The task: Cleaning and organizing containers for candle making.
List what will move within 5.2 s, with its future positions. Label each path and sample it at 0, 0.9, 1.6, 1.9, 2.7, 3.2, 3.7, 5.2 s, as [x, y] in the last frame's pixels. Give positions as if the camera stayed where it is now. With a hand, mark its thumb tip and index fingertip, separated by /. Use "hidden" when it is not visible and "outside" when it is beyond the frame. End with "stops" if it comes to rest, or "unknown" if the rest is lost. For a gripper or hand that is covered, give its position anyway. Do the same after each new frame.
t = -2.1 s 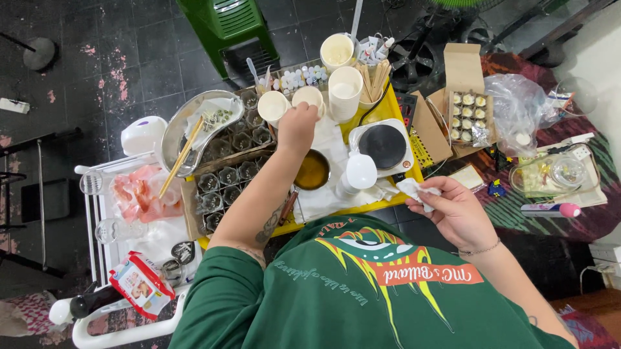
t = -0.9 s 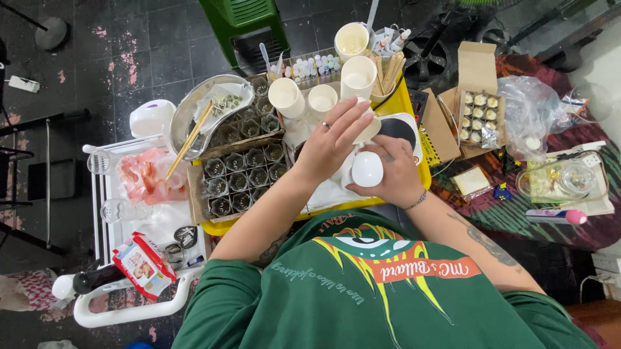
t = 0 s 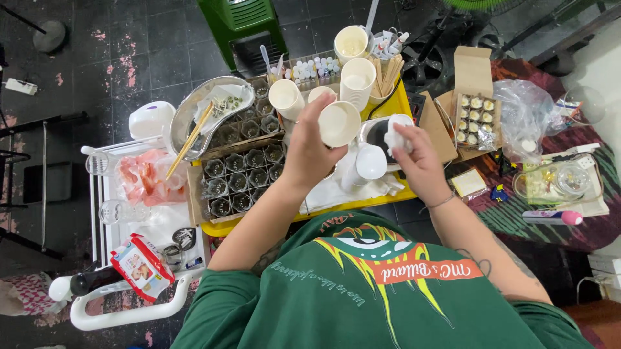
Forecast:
crumpled white tissue: [396, 137] [349, 176] [332, 172] [316, 196] [355, 181] [362, 192] [335, 173] [436, 191]
white paper cup: [338, 124] [327, 173] [314, 171] [316, 191] [328, 172] [329, 199] [335, 172] [294, 92]
left hand: [348, 142]/[326, 98] [348, 203]/[333, 161] [315, 191]/[302, 164] [299, 154]/[319, 165] [337, 191]/[323, 194] [326, 216]/[318, 169] [338, 193]/[331, 188] [317, 109]/[304, 91]
right hand: [393, 162]/[394, 130] [358, 191]/[352, 190] [336, 192]/[326, 187] [338, 218]/[314, 208] [345, 200]/[329, 181] [351, 209]/[342, 194] [352, 191]/[334, 183] [443, 190]/[439, 171]

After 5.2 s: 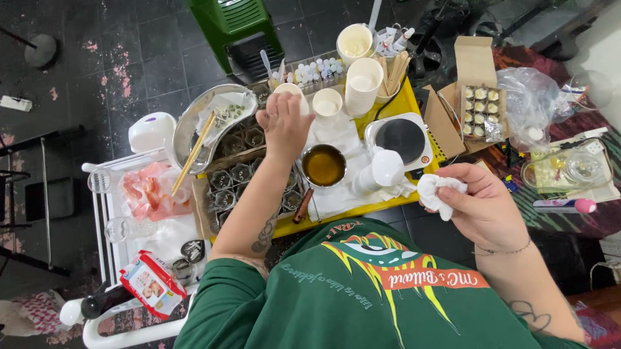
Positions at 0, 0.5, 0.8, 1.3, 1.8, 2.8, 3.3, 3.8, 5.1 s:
crumpled white tissue: [439, 192] [431, 164] [413, 142] [385, 139] [384, 142] [369, 150] [360, 155] hidden hidden
white paper cup: [327, 103] [330, 102] [343, 99] [371, 126] [373, 129] [331, 185] [325, 183] [346, 184] [376, 179]
left hand: [313, 116]/[299, 99] [330, 123]/[333, 118] [343, 120]/[338, 119] [361, 141]/[372, 119] [372, 144]/[375, 119] [329, 167]/[331, 145] [302, 156]/[320, 146] [351, 186]/[336, 162] [333, 212]/[315, 148]
right hand: [445, 190]/[440, 172] [442, 169]/[434, 156] [395, 188]/[404, 135] [360, 187]/[374, 144] [356, 188]/[371, 146] [364, 188]/[345, 187] [351, 182]/[333, 189] [353, 175]/[336, 164] [381, 183]/[373, 186]

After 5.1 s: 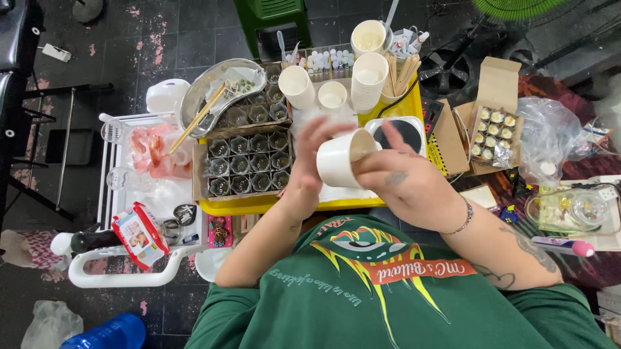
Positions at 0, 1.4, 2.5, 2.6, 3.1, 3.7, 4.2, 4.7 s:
crumpled white tissue: hidden [291, 164] [315, 166] [316, 162] [302, 141] [366, 162] [409, 177] [417, 173]
white paper cup: [343, 159] [314, 166] [313, 159] [310, 168] [330, 147] [350, 175] [302, 75] [304, 83]
left hand: [312, 195]/[309, 127] [288, 142]/[314, 152] [276, 130]/[302, 126] [270, 153]/[278, 110] [304, 162]/[314, 157] [322, 185]/[327, 193] [303, 85]/[304, 83] [340, 109]/[345, 102]
right hand: [370, 178]/[360, 179] [296, 194]/[282, 181] [306, 180]/[306, 156] [311, 179]/[317, 141] [303, 172]/[286, 159] [367, 152]/[336, 147] [419, 176]/[423, 159] [430, 170]/[435, 157]

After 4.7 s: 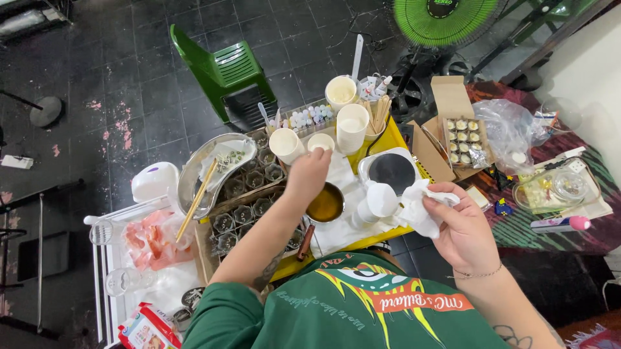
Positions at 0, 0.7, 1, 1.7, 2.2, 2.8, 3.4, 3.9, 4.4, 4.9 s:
crumpled white tissue: [422, 207] [422, 212] [420, 209] [413, 202] [406, 194] [323, 241] [301, 241] [313, 252] [304, 223] [304, 248]
white paper cup: [321, 145] [324, 150] [333, 165] [345, 167] [298, 225] [255, 279] [251, 277] [242, 288] [252, 267] [239, 268]
left hand: [326, 163]/[329, 155] [332, 169]/[327, 166] [341, 177]/[343, 150] [355, 174]/[354, 146] [338, 221]/[321, 178] [311, 267]/[314, 227] [283, 223]/[302, 225] [312, 270]/[290, 249] [280, 227]/[294, 226] [299, 268]/[273, 243]
right hand: [433, 201]/[433, 188] [419, 213]/[415, 204] [362, 227]/[374, 171] [353, 229]/[366, 179] [399, 202]/[394, 187] [330, 255]/[314, 248] [311, 263]/[276, 277] [311, 261]/[291, 208] [305, 259]/[298, 256] [300, 243]/[284, 229]

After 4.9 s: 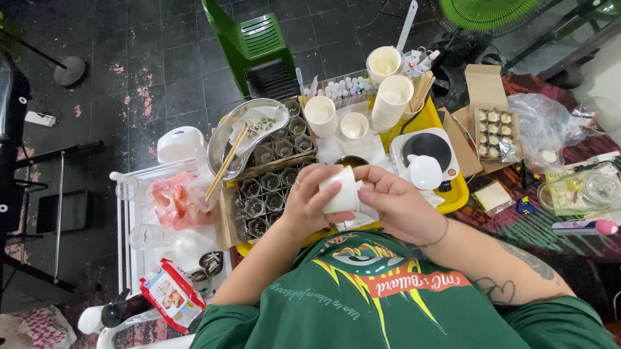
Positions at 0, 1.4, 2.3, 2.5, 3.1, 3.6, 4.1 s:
crumpled white tissue: [365, 199] [371, 174] [385, 187] [410, 175] [499, 150] stops
white paper cup: [340, 191] [367, 210] [350, 187] [317, 111] [331, 91] [335, 100] [335, 100]
left hand: [358, 218]/[342, 188] [361, 225]/[348, 207] [351, 206]/[345, 218] [329, 133]/[326, 127] [342, 107]/[341, 102] [362, 135]/[375, 121] [356, 127]/[360, 127]
right hand: [362, 194]/[345, 180] [374, 167]/[383, 156] [384, 175]/[365, 167] [414, 185]/[408, 173] [507, 152]/[508, 140] [499, 150]/[499, 138] [500, 152]/[503, 143]

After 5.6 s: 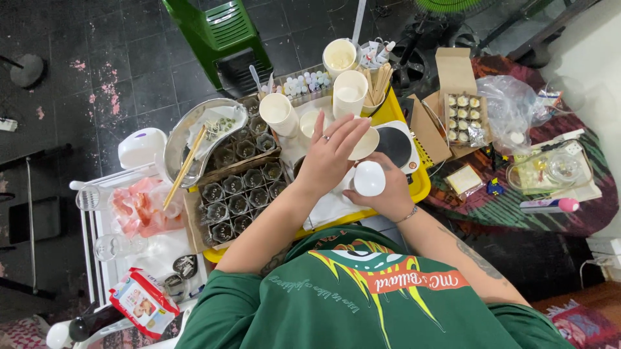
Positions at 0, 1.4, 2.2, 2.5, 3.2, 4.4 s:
crumpled white tissue: hidden [394, 106] [378, 147] [374, 152] [365, 165] hidden
white paper cup: [361, 141] [364, 132] [362, 160] [357, 166] [359, 172] [397, 180]
left hand: [355, 158]/[365, 123] [371, 153]/[351, 101] [349, 173]/[348, 136] [339, 155]/[350, 142] [329, 151]/[352, 144] [387, 199]/[404, 205]
right hand: [346, 193]/[360, 158] [408, 102]/[409, 89] [394, 175]/[373, 173] [384, 191]/[371, 181] [380, 185]/[367, 184] [412, 140]/[376, 153]

